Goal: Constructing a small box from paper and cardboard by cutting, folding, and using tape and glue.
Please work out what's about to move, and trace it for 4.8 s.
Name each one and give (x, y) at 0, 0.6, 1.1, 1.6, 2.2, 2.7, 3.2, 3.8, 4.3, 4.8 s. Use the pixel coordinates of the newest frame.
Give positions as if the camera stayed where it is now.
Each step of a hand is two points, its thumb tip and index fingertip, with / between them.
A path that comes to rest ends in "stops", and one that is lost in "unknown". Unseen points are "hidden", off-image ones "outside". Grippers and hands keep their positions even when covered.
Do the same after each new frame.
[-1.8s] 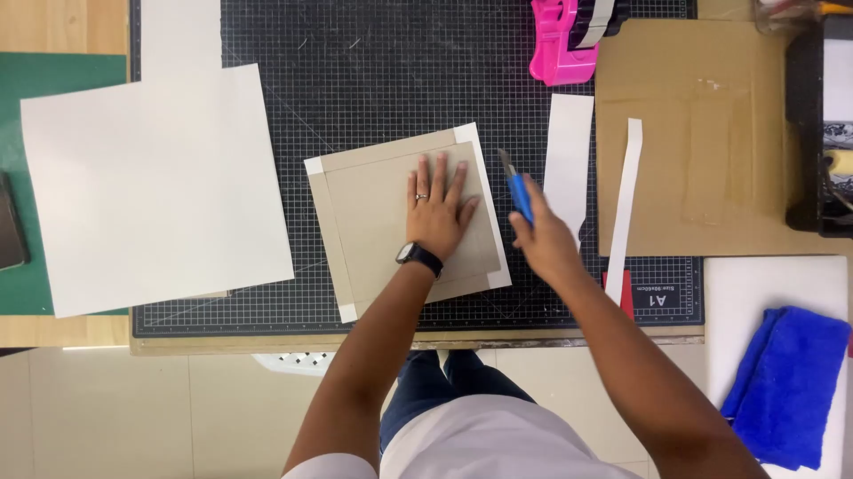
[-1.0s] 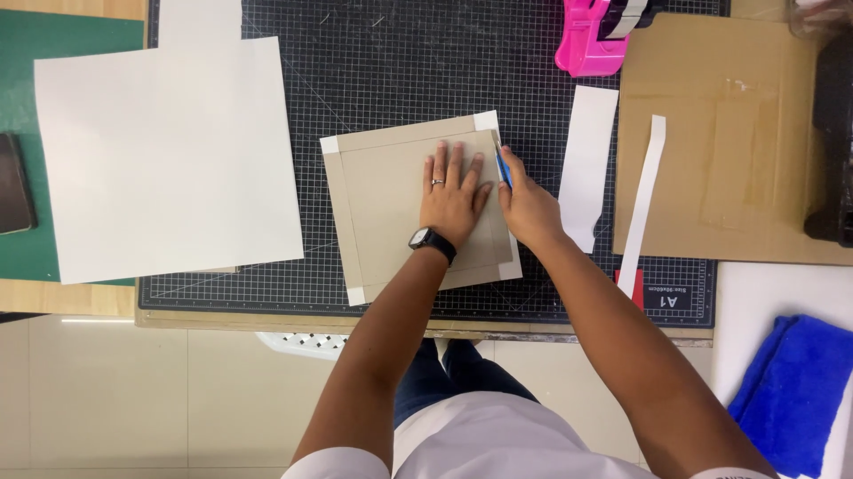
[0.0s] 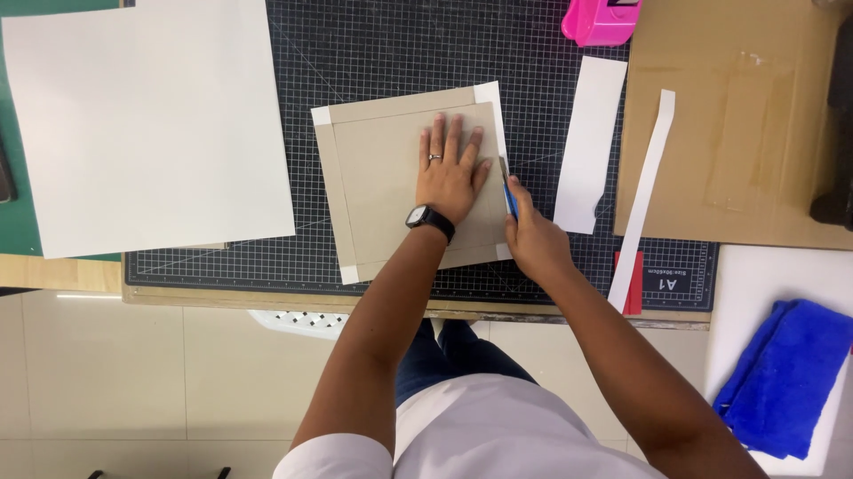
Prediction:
square cardboard panel with white paper backing: (413, 182) (416, 181) (418, 180) (415, 181) (415, 181) (415, 182) (413, 183) (391, 108) (416, 120) (439, 140)
blue utility knife: (510, 198) (521, 263) (539, 311) (517, 288) (512, 286) (509, 288) (541, 267) (515, 190) (495, 174) (473, 270)
thin white paper strip: hidden (508, 167) (508, 167) (508, 167) (508, 167) (508, 167) (507, 173) (443, 184) (401, 207) (350, 177)
left hand: (491, 163)/(481, 131) (493, 163)/(481, 130) (494, 164)/(482, 131) (491, 240)/(492, 204) (491, 240)/(492, 204) (491, 240)/(492, 204) (461, 271)/(460, 214) (388, 167)/(368, 138) (368, 121)/(324, 93) (417, 203)/(406, 172)
right hand: (512, 221)/(511, 183) (523, 283)/(524, 246) (539, 335)/(537, 293) (514, 305)/(516, 266) (511, 305)/(512, 267) (510, 310)/(510, 270) (540, 291)/(537, 244) (512, 212)/(514, 172) (490, 194)/(497, 150) (483, 290)/(467, 255)

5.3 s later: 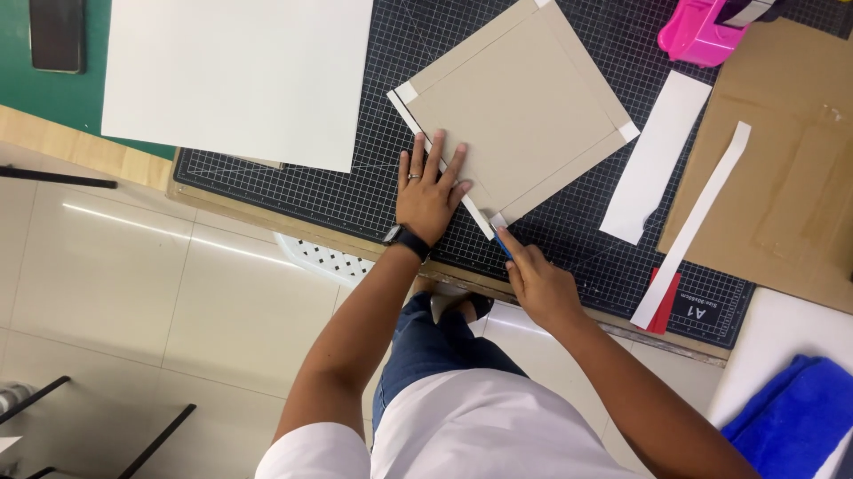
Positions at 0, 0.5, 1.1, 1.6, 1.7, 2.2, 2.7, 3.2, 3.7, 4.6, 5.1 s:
square cardboard panel with white paper backing: (514, 109) (514, 111) (515, 112) (514, 112) (514, 112) (514, 113) (514, 113) (521, 115) (539, 125) (555, 135) (555, 135)
blue utility knife: (504, 246) (515, 255) (534, 280) (524, 251) (525, 252) (532, 254) (541, 269) (582, 291) (783, 401) outside (759, 454)
thin white paper strip: (443, 165) (442, 165) (441, 166) (442, 168) (442, 168) (441, 167) (441, 166) (421, 164) stops
left hand: (470, 184)/(465, 146) (470, 184)/(465, 146) (470, 184)/(465, 146) (485, 195)/(463, 146) (486, 196)/(464, 145) (486, 195)/(463, 146) (484, 197)/(462, 146) (473, 151)/(466, 80) (498, 192)/(472, 143) (756, 390)/(782, 395) (757, 390)/(790, 393)
right hand: (512, 266)/(501, 230) (512, 271)/(499, 233) (546, 305)/(534, 266) (532, 270)/(524, 235) (532, 270)/(523, 234) (531, 271)/(518, 233) (554, 293)/(542, 255) (579, 291)/(585, 251) (761, 406)/(804, 404) outside/(757, 466) (746, 455)/(767, 456)

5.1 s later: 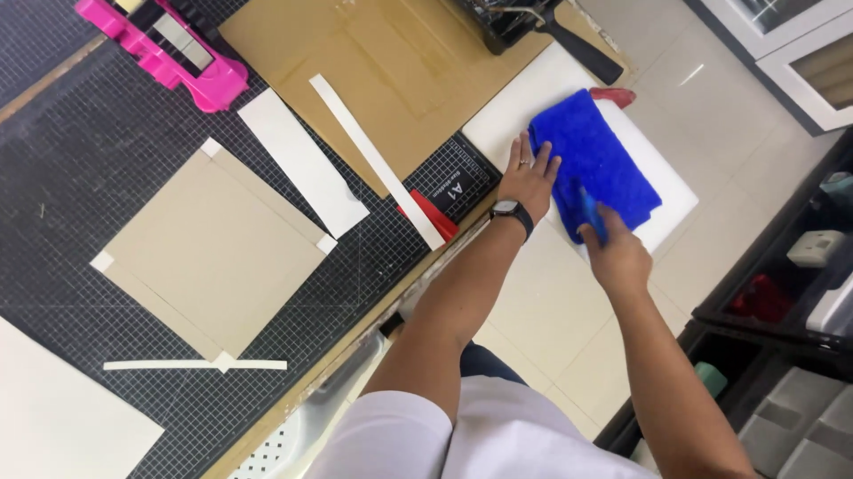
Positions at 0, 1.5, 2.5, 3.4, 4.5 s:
square cardboard panel with white paper backing: (215, 254) (194, 265) (212, 253) (173, 277) (177, 277)
blue utility knife: (592, 216) (338, 280) (332, 290) (291, 321) (306, 328)
small white paper square: hidden (319, 250) (298, 258) (320, 264) (320, 264)
left hand: (545, 183)/(561, 157) (312, 267)/(294, 250) (208, 249)/(177, 227) (267, 322)/(234, 302) (276, 328)/(242, 305)
right hand: (585, 228)/(599, 208) (349, 293)/(327, 262) (333, 300)/(321, 261) (309, 335)/(277, 308) (328, 338)/(290, 326)

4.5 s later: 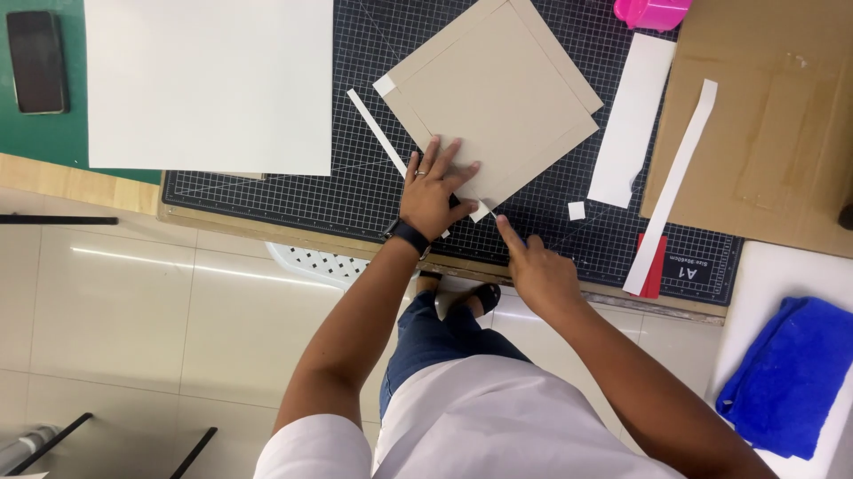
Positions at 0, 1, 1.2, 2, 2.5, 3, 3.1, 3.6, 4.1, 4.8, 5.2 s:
square cardboard panel with white paper backing: (490, 101) (494, 99) (494, 98) (520, 107) (528, 100) (526, 99) (526, 99) (528, 96) (523, 98) (496, 109) (499, 103)
blue utility knife: (510, 234) (558, 264) (609, 260) (578, 160) (525, 233) (524, 230) (524, 228) (538, 246) (585, 169) (597, 216) (597, 206)
small white paper square: (478, 212) (527, 235) stops
left hand: (476, 206)/(479, 165) (461, 168)/(467, 147) (436, 113)/(443, 83) (472, 189)/(471, 166) (485, 191)/(492, 171) (492, 193)/(494, 170) (492, 194)/(494, 170) (491, 191)/(494, 166) (461, 103)/(441, 54) (554, 192)/(557, 162) (540, 182)/(552, 163)
right hand: (517, 259)/(502, 220) (569, 295)/(552, 251) (601, 281)/(605, 237) (566, 175)/(587, 142) (527, 254)/(525, 216) (526, 253)/(522, 216) (528, 252)/(521, 214) (547, 271)/(538, 234) (575, 170)/(602, 145) (589, 227)/(603, 190) (591, 222)/(601, 183)

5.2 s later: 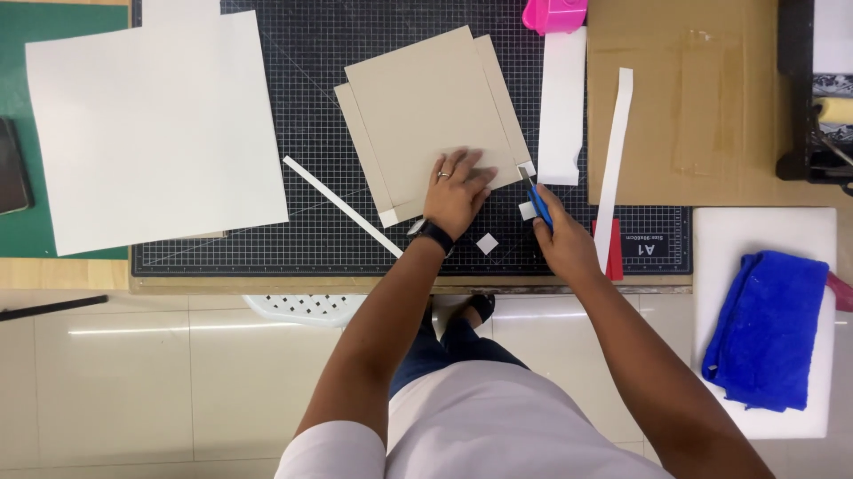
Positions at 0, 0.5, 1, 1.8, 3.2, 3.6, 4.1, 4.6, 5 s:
square cardboard panel with white paper backing: (435, 125) (434, 126) (433, 123) (434, 130) (418, 103) stops
blue utility knife: (540, 205) (537, 200) (547, 219) (480, 156) (460, 222) (456, 222) (462, 219) (470, 231) (451, 230)
small white paper square: (528, 169) (528, 169) (530, 179) hidden (471, 104) stops
left hand: (489, 191)/(495, 171) (499, 187)/(494, 173) (499, 186)/(493, 171) (396, 128)/(370, 88) (429, 172)/(399, 130) stops
right hand: (538, 221)/(539, 184) (540, 219)/(536, 182) (549, 241)/(545, 201) (473, 149)/(481, 117) (467, 239)/(450, 207) (468, 240)/(451, 207) (470, 235)/(450, 204) (487, 250)/(466, 217) (467, 253)/(448, 220)

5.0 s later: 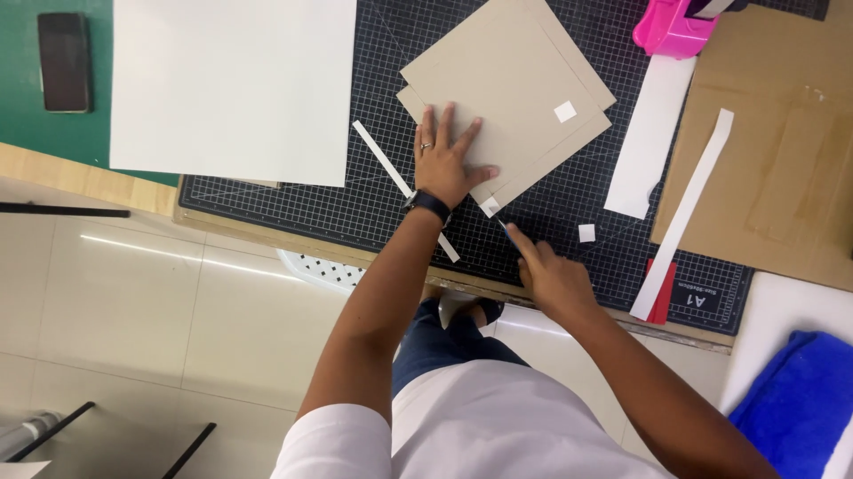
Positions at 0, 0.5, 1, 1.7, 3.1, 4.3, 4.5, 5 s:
blue utility knife: (513, 237) (583, 180) (616, 185) (586, 224) (606, 240) (633, 266) (659, 241) (669, 194)
small white paper square: (586, 233) (586, 233) (586, 233) (586, 233) (586, 233) (586, 233) (621, 247) hidden
small white paper square: (548, 268) (548, 268) (548, 268) (548, 268) (548, 268) (548, 268) (577, 259) (650, 235)
small white paper square: hidden hidden hidden (584, 190) (612, 192) (615, 166) hidden hidden
left hand: (497, 172)/(479, 121) (454, 114)/(426, 65) (539, 203)/(542, 170) (561, 194)/(564, 172) (561, 191)/(559, 171) (616, 158)/(612, 162) (607, 264)/(607, 255) (618, 233)/(633, 228)
right hand: (524, 264)/(512, 226) (578, 175)/(606, 152) (603, 197)/(630, 165) (582, 243)/(596, 209) (594, 257)/(616, 224) (635, 271)/(651, 244) (659, 247)/(667, 231) (663, 201)/(676, 174)

